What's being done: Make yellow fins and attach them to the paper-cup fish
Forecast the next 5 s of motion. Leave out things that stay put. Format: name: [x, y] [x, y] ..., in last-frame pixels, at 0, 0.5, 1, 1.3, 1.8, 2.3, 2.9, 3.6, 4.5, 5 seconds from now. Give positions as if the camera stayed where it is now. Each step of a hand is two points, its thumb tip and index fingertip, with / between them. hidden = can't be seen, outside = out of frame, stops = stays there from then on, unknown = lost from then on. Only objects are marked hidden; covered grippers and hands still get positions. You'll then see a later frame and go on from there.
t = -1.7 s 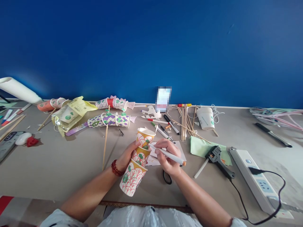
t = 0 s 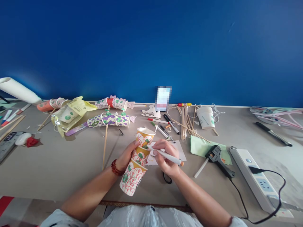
white marker with orange end: [166, 155] [169, 154] [168, 155] [169, 155] [169, 156] [169, 155] [169, 155] [169, 156] [173, 153] [176, 156]
right hand: [157, 151]/[155, 151] [158, 150]/[156, 151] [157, 151]/[155, 151] [157, 151]/[156, 152] [157, 150]/[156, 151] [158, 150]/[156, 152] [158, 150]/[156, 151] [158, 151]/[156, 151] [162, 148]/[160, 147] [164, 149]/[163, 149]

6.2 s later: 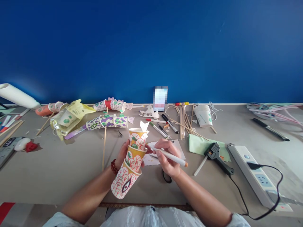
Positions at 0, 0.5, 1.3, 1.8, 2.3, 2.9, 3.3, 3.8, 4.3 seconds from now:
left hand: [130, 137]/[146, 144] [134, 139]/[148, 144] [134, 139]/[150, 148] [134, 139]/[149, 150] stops

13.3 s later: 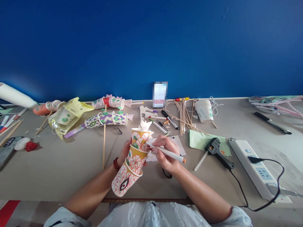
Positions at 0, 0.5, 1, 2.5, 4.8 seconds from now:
white marker with orange end: [168, 153] [168, 153] [165, 154] [165, 153] [159, 152]
right hand: [156, 149]/[154, 148] [156, 149]/[154, 149] [154, 151]/[152, 150] [154, 150]/[151, 149] [148, 149]/[144, 144]

